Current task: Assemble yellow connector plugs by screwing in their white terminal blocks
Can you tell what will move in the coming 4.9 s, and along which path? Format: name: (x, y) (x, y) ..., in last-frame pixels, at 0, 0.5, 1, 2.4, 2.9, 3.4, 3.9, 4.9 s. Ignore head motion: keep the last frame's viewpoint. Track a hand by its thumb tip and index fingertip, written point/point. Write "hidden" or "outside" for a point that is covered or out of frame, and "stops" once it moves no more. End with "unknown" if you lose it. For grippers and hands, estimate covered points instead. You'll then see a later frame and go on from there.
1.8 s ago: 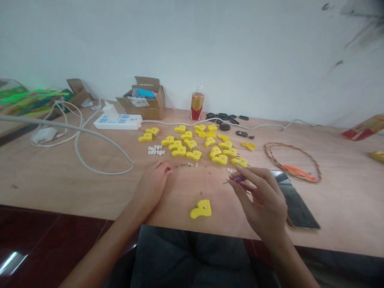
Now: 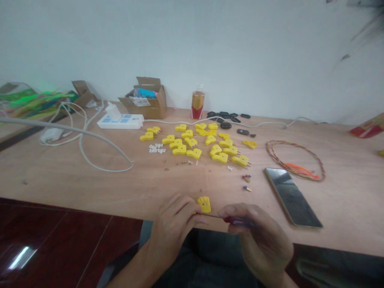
purple-handled screwdriver: (227, 219) (223, 203) (214, 204) (214, 199) (216, 201) (208, 202) (210, 199) (207, 194)
left hand: (206, 215)/(201, 217) (204, 215)/(203, 193) (199, 209)/(204, 197) (199, 211)/(205, 197) (199, 210)/(204, 196) (200, 212)/(205, 198) (198, 209)/(202, 197) (197, 203)/(202, 194)
right hand: (232, 221)/(236, 214) (226, 208)/(230, 192) (212, 208)/(214, 207) (215, 203)/(221, 202) (214, 200)/(220, 207) (211, 201)/(210, 202) (214, 201)/(216, 200) (213, 202)/(209, 195)

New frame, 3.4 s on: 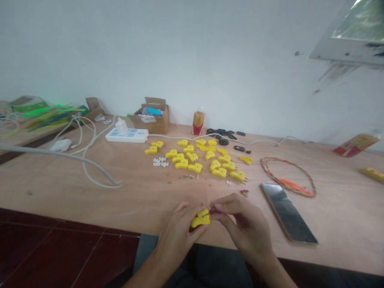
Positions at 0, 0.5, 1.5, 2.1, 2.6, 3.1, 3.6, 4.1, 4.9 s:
yellow connector plug: (201, 218) (199, 218) (199, 216) (200, 197) (166, 139) (172, 141) stops
purple-handled screwdriver: (212, 212) (214, 210) (211, 207) (255, 179) hidden hidden hidden hidden (244, 191)
open yellow plug half-shell: (246, 160) (246, 160) (246, 160) (246, 160) (246, 160) (247, 160) (213, 199) (214, 199) (201, 188)
white terminal block base: hidden hidden hidden hidden hidden hidden (162, 163) (174, 178) (184, 205)
left hand: (202, 226)/(208, 211) (200, 223)/(205, 211) (199, 217)/(205, 207) (201, 197)/(201, 188) (168, 142)/(172, 137) (174, 144)/(176, 138) (160, 167)/(164, 165) (172, 179)/(175, 176) (183, 207)/(186, 194)
right hand: (215, 212)/(215, 213) (218, 212)/(219, 211) (217, 213)/(213, 206) (256, 185)/(254, 172) (241, 156)/(238, 153) (243, 164)/(240, 162) (226, 202)/(214, 185) (229, 200)/(222, 192) (204, 195)/(201, 189)

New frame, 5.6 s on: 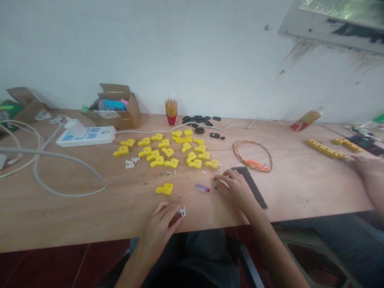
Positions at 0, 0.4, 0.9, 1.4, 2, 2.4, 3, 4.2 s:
small red screw terminal: hidden (215, 184) (200, 203) (199, 204) (194, 205) (187, 209) (187, 207) (183, 207)
left hand: (181, 215)/(185, 206) (145, 185)/(150, 181) (139, 179)/(143, 175) (153, 179)/(159, 179) (170, 195)/(173, 195) (182, 207)/(185, 208) (184, 212)/(184, 203) (182, 214)/(184, 202)
right hand: (219, 181)/(216, 179) (215, 187)/(213, 185) (202, 204)/(199, 204) (202, 204)/(198, 205) (201, 205)/(194, 205) (193, 212)/(187, 210) (195, 207)/(191, 208) (190, 212)/(182, 212)

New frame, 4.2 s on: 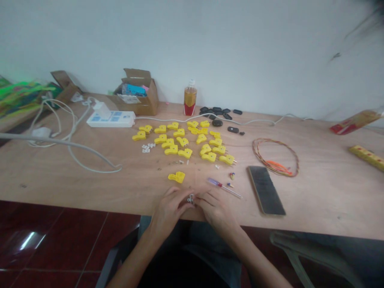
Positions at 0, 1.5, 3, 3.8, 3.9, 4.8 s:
small blue screw terminal: hidden (224, 197) (196, 203) (194, 207) (195, 207) (196, 198)
left hand: (191, 202)/(194, 191) (163, 164)/(167, 164) (191, 203)/(196, 200) (190, 207)/(191, 205) (190, 207)/(191, 205) (190, 201)/(193, 189)
right hand: (199, 202)/(191, 201) (225, 198)/(223, 194) (204, 207)/(197, 207) (203, 206)/(196, 208) (203, 206)/(196, 207) (202, 197)/(197, 199)

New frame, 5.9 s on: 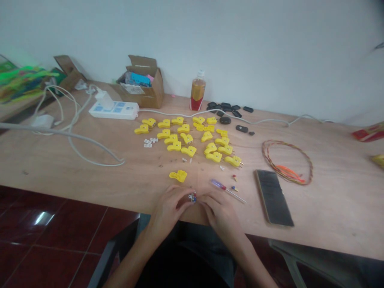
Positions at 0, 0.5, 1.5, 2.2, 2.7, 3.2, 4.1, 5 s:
white terminal block base: (192, 197) (192, 198) (188, 195) (187, 197) (187, 197) (187, 197) (186, 196) (189, 209)
white terminal block cover: hidden hidden hidden (146, 145) (150, 157) (188, 216) (186, 195) (189, 208)
left hand: (190, 200)/(195, 192) (189, 201)/(194, 195) (187, 206)/(194, 198) (150, 149)/(144, 142) (150, 160)/(151, 158) (186, 215)/(189, 219) (183, 205)/(188, 186) (191, 212)/(194, 201)
right hand: (203, 200)/(194, 201) (202, 204)/(192, 202) (240, 191)/(233, 186) (232, 192)/(229, 185) (231, 194)/(226, 189) (191, 220)/(187, 207) (191, 200)/(187, 195) (193, 196)/(189, 208)

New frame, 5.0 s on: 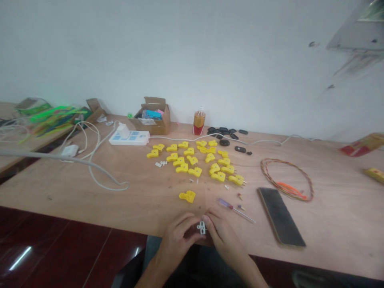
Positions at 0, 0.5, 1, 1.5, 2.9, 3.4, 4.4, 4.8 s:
purple-handled screwdriver: (232, 208) (222, 204) (234, 196) (223, 185) (213, 207) (222, 218) (221, 217) (217, 215)
left hand: (204, 232)/(205, 220) (197, 234)/(201, 218) (196, 234)/(199, 222) (202, 240)/(200, 219) (194, 214)/(200, 210) (202, 220)/(203, 222) (205, 231)/(203, 216) (204, 231)/(204, 217)
right hand: (204, 216)/(201, 229) (230, 210)/(218, 202) (234, 201)/(228, 189) (225, 187)/(229, 182) (221, 207)/(218, 201) (231, 219)/(228, 213) (226, 218)/(226, 212) (220, 217)/(218, 207)

